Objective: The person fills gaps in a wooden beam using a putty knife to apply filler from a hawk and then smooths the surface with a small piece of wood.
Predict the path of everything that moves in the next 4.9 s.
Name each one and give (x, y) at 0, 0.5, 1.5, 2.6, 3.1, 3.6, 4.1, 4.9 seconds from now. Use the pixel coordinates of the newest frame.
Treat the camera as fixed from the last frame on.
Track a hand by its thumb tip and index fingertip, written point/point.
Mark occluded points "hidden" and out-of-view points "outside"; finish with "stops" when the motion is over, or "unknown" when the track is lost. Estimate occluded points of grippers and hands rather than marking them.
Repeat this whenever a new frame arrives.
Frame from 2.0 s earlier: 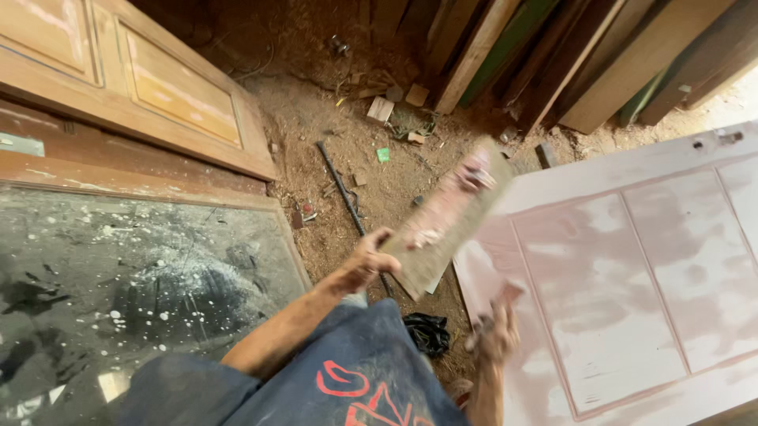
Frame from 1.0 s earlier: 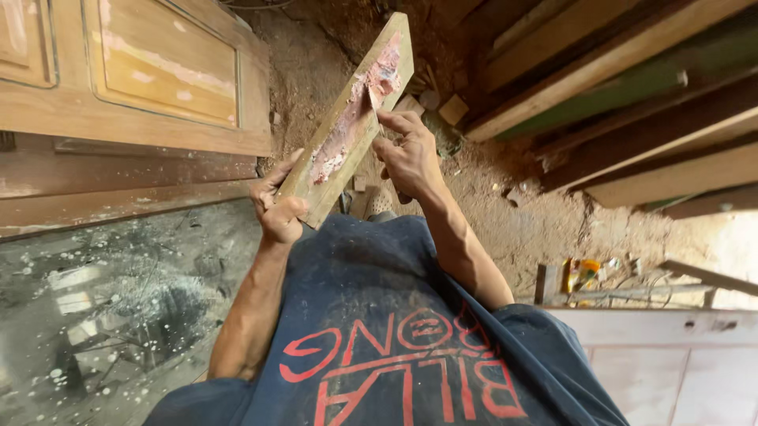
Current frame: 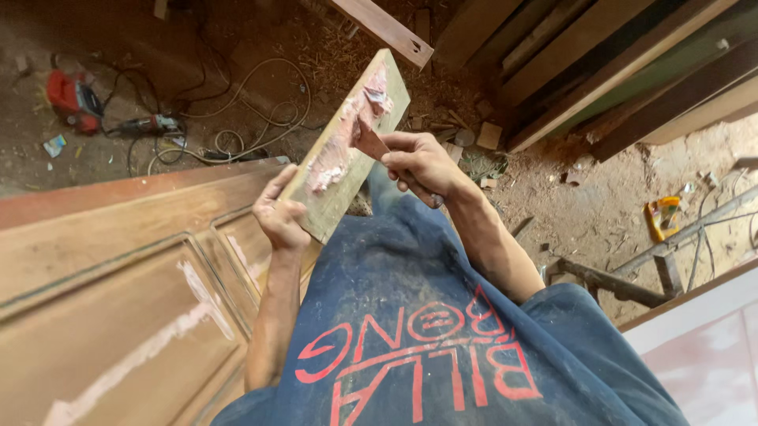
wooden board (hawk) with pink filler: (349, 142) (366, 36) (444, 22) (436, 30) (432, 33) (429, 34) (422, 37) (423, 31)
putty knife: (379, 148) (432, 68) (459, 52) (507, 154) (512, 154) (513, 158) (508, 163) (504, 148)
left hand: (296, 207)/(295, 169) (288, 73)/(295, 43) (364, 6)/outside outside outside outside outside outside
right hand: (389, 156)/(378, 138) (432, 68)/(426, 58) (459, 44)/(467, 33) (494, 168)/(503, 158) (503, 168)/(508, 158) (509, 166)/(509, 158) (499, 178)/(506, 165) (499, 160)/(499, 151)

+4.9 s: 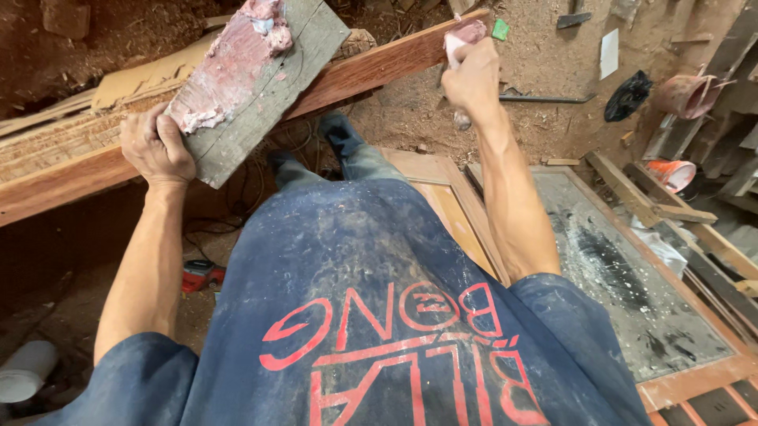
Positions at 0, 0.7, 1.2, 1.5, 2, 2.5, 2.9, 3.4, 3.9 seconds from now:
wooden board (hawk) with pink filler: (252, 80) (252, 86) (241, 100) (249, 97) (246, 85) (215, 75) (188, 81) (107, 128) (96, 124)
putty knife: (457, 53) (467, 46) (468, 4) (441, 31) (405, 77) (362, 72) (364, 92) (234, 128) (185, 120)
left hand: (165, 120)/(168, 108) (167, 127)/(173, 117) (161, 135)/(168, 124) (175, 121)/(180, 122) (165, 115)/(181, 121) (173, 112)/(206, 119) (170, 119)/(200, 123) (40, 155)/(83, 160) (15, 131)/(52, 139)
right hand: (463, 76)/(456, 61) (475, 67)/(470, 46) (474, 19)/(463, 13) (452, 41)/(441, 43) (401, 74)/(398, 58) (364, 84)/(363, 67) (354, 87)/(353, 72) (246, 142)/(240, 127) (192, 134)/(181, 108)

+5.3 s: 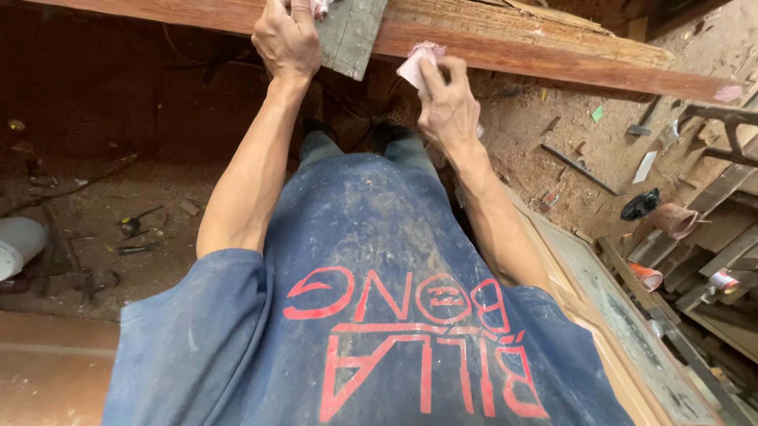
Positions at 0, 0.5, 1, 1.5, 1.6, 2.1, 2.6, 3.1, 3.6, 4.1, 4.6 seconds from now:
wooden board (hawk) with pink filler: (351, 26) (333, 39) (331, 20) (331, 36) (330, 37) (334, 43) (334, 31) (337, 38) (333, 29) (334, 30) (338, 22)
putty knife: (418, 71) (438, 78) (418, 86) (434, 88) (429, 80) (413, 77) (404, 69) (441, 86) (413, 106) (393, 85) (402, 89)
left hand: outside/(296, 4) outside/(281, 24) (280, 3)/(283, 26) (282, 4)/(283, 24) (283, 4)/(282, 25) (286, 5)/(286, 25) (287, 3)/(287, 23) (287, 4)/(286, 24) (289, 4)/(288, 21) (287, 4)/(289, 24) (293, 1)/(292, 17)
right hand: (425, 93)/(423, 66) (446, 112)/(446, 77) (406, 98)/(431, 76) (424, 98)/(439, 85) (425, 87)/(435, 76) (407, 90)/(414, 73) (422, 97)/(404, 66) (447, 108)/(444, 85) (412, 108)/(421, 91) (386, 95)/(396, 82) (401, 102)/(405, 78)

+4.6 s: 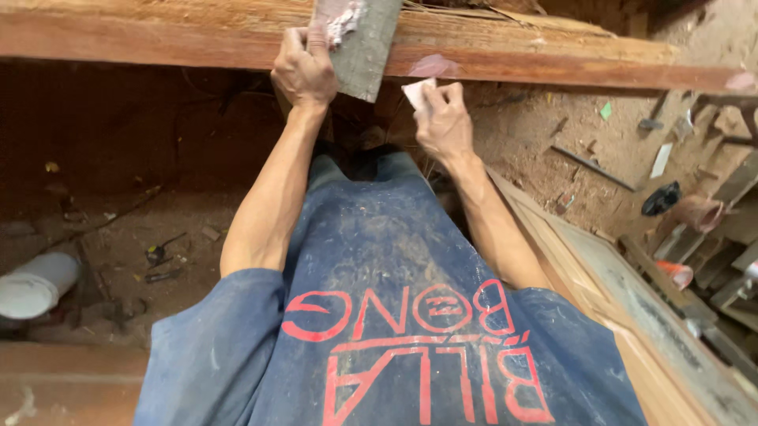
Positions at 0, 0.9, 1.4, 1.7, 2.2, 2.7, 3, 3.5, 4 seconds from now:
wooden board (hawk) with pink filler: (358, 38) (362, 32) (225, 88) (198, 96) (23, 27) outside outside outside outside
putty knife: (420, 97) (469, 138) (408, 115) (354, 116) (219, 84) (114, 33) (126, 41) (112, 20) (132, 47)
left hand: (316, 22)/(314, 37) (306, 92)/(317, 108) (201, 163)/(226, 170) (167, 162)/(189, 174) outside/(29, 126) outside outside outside outside
right hand: (420, 110)/(423, 86) (464, 135)/(457, 121) (412, 102)/(403, 92) (354, 100)/(348, 90) (209, 68)/(210, 60) (112, 48)/(114, 20) (115, 59)/(125, 34) (101, 16)/(122, 19) (116, 51)/(131, 29)

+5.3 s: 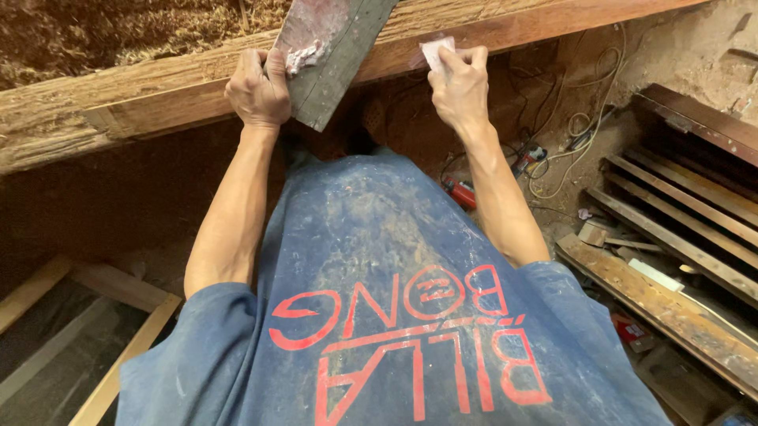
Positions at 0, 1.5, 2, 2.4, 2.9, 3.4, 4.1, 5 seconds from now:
wooden board (hawk) with pink filler: (332, 45) (339, 26) (339, 15) (353, 17) (366, 49) (284, 93) (195, 101) (202, 96)
putty knife: (438, 57) (437, 57) (431, 52) (411, 60) (478, 63) (420, 104) (361, 99) (355, 82)
left hand: (276, 50)/(269, 64) (279, 53)/(274, 60) (273, 48)/(271, 55) (278, 50)/(274, 57) (290, 60)/(289, 68) (223, 83)/(233, 100) (182, 99)/(197, 115) (187, 104)/(200, 116)
right hand: (431, 77)/(437, 56) (436, 59)/(430, 66) (422, 69)/(427, 48) (422, 84)/(410, 65) (486, 82)/(482, 59) (421, 117)/(419, 96) (360, 107)/(365, 99) (352, 100)/(355, 93)

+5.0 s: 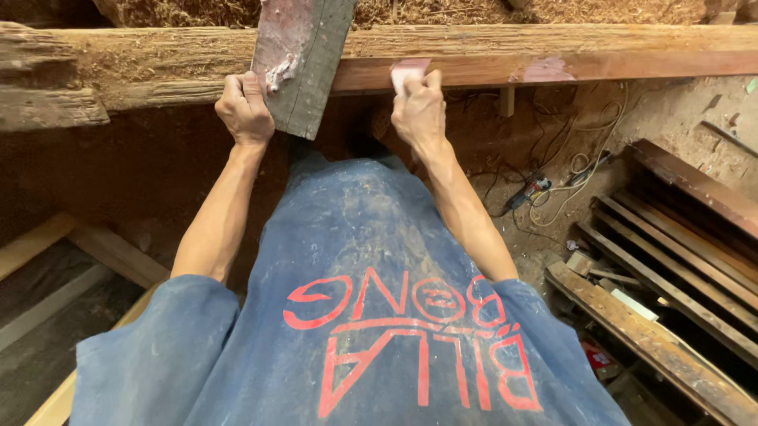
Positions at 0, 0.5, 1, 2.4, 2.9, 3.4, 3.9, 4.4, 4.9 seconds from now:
wooden board (hawk) with pink filler: (301, 53) (223, 71) (131, 99) (48, 76) stops
putty knife: (407, 79) (364, 76) (285, 80) (289, 67) (283, 56) (276, 61) (369, 59) (460, 70) (513, 76)
left hand: (248, 72)/(255, 87) (199, 79)/(216, 100) (160, 114)/(182, 126) (241, 74)/(238, 49) (234, 69)/(234, 50) (232, 71)/(232, 50) (190, 89)/(183, 53) (270, 83)/(256, 50) (400, 77)/(405, 5)
right hand: (401, 95)/(404, 89) (355, 97)/(361, 88) (296, 104)/(286, 84) (320, 89)/(286, 62) (310, 74)/(286, 55) (300, 72)/(283, 61) (377, 77)/(371, 64) (461, 92)/(459, 75) (510, 79)/(511, 56)

